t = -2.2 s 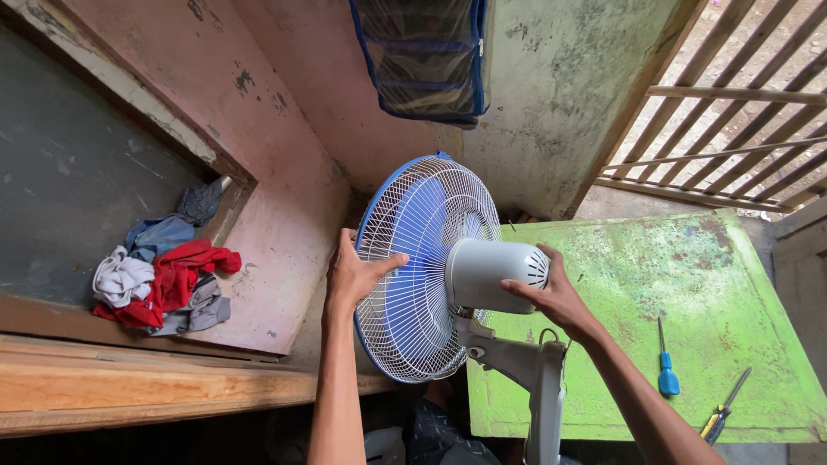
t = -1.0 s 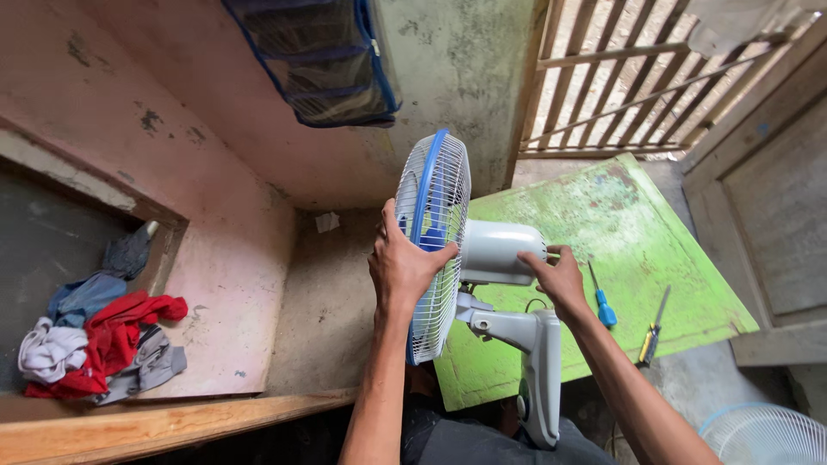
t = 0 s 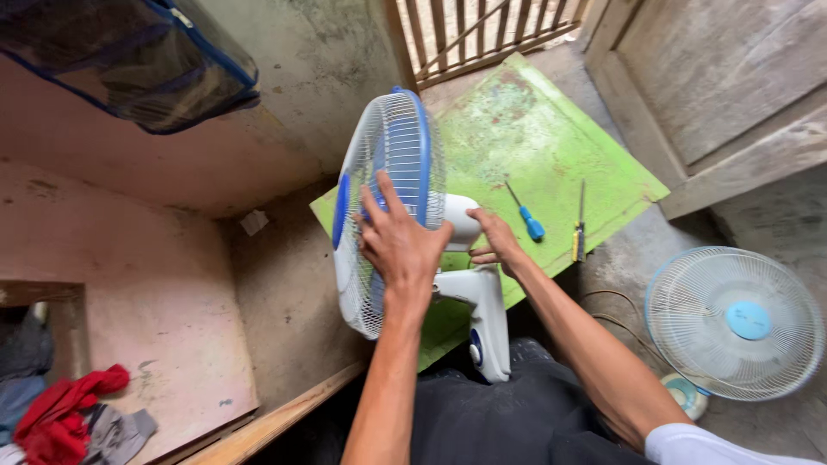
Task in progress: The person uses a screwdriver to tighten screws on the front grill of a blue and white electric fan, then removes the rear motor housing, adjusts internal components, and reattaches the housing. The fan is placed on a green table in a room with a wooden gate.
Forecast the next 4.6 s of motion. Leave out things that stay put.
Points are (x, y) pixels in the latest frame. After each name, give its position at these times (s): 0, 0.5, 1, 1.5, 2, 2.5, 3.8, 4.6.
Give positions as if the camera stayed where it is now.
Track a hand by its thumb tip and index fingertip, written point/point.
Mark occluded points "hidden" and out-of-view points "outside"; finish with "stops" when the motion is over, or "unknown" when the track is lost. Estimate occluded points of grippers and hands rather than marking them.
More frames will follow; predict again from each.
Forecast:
blue and white electric fan: (413, 226) (414, 228) (416, 227) (417, 224) (438, 223) (439, 222) (483, 205) (485, 201)
left hand: (446, 227)/(379, 173) (467, 217)/(400, 166) (480, 211)/(426, 168) (482, 209)/(423, 169) (333, 245)/(306, 278) (358, 248)/(373, 265) (423, 199)/(346, 227) (424, 198)/(355, 215)
right hand: (470, 213)/(477, 218) (474, 215)/(473, 224) (475, 213)/(466, 228) (482, 205)/(478, 217) (493, 166)/(531, 153) (524, 171)/(527, 164) (607, 189)/(585, 195) (582, 208)/(564, 214)

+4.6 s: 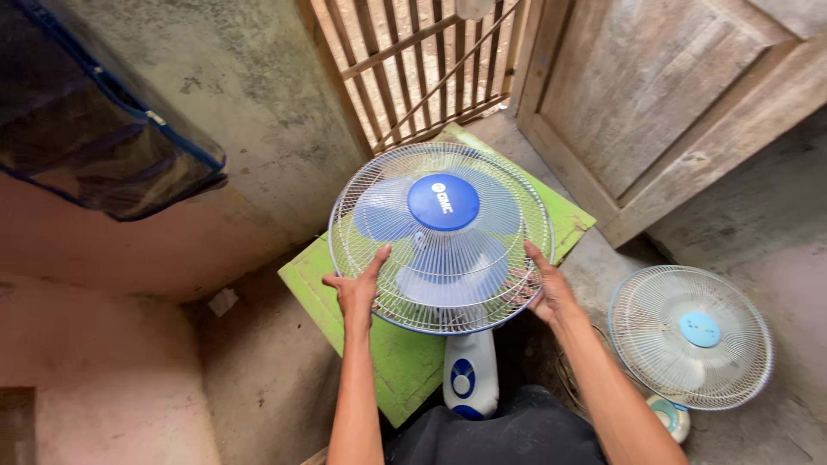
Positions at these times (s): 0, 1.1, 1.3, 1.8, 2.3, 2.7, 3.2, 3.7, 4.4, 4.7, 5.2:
blue and white electric fan: (446, 251) (462, 244) (454, 245) (434, 259) (413, 284) (408, 281) (407, 282) (405, 277) (372, 269) (345, 271) (304, 284)
left hand: (389, 253)/(327, 275) (416, 237)/(341, 255) (402, 243)/(336, 267) (361, 273)/(323, 293) (328, 323)/(323, 340) (321, 329)/(340, 332) (326, 325)/(306, 335) (442, 321)/(388, 261) (383, 329)/(306, 290) (346, 333)/(268, 299) (293, 353)/(221, 331)
right hand: (532, 249)/(520, 256) (549, 248)/(523, 255) (541, 245)/(521, 251) (534, 244)/(504, 246) (477, 247)/(457, 257) (439, 271)/(441, 258) (441, 272)/(441, 261) (445, 261)/(432, 273) (415, 264)/(440, 257) (389, 276)/(424, 246) (362, 280)/(381, 238)

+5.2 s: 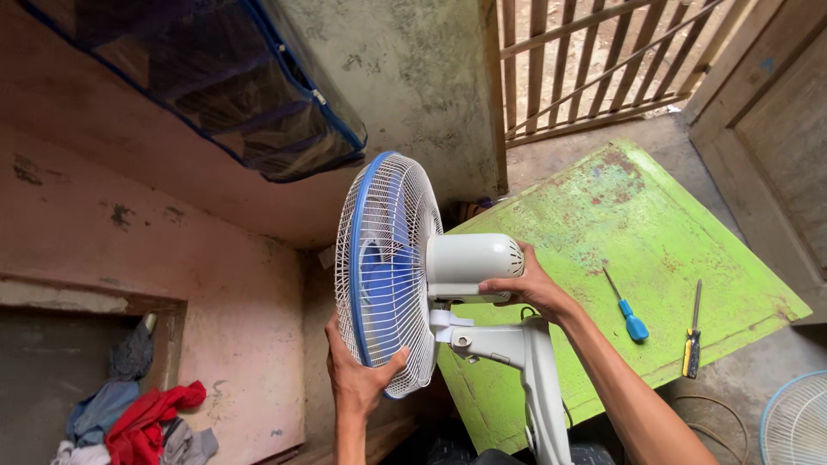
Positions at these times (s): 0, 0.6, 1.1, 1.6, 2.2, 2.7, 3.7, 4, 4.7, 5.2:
blue and white electric fan: (426, 278) (416, 275) (438, 277) (515, 282) (527, 279) (530, 282) (550, 280) (564, 287) (575, 286) (578, 285)
left hand: (407, 349)/(346, 306) (397, 345)/(338, 304) (432, 352)/(365, 305) (534, 368)/(487, 303) (564, 350)/(530, 291) (564, 355)/(527, 292) (450, 295)/(465, 293) (464, 292)/(470, 296) (491, 282)/(465, 298) (505, 283)/(454, 278)
right hand: (486, 288)/(510, 244) (474, 275)/(505, 240) (511, 249)/(540, 255) (573, 273)/(569, 281) (572, 277)/(560, 285) (648, 212)/(678, 200) (615, 262)/(686, 234) (656, 278)/(708, 258) (700, 298)/(686, 281) (705, 310)/(685, 296)

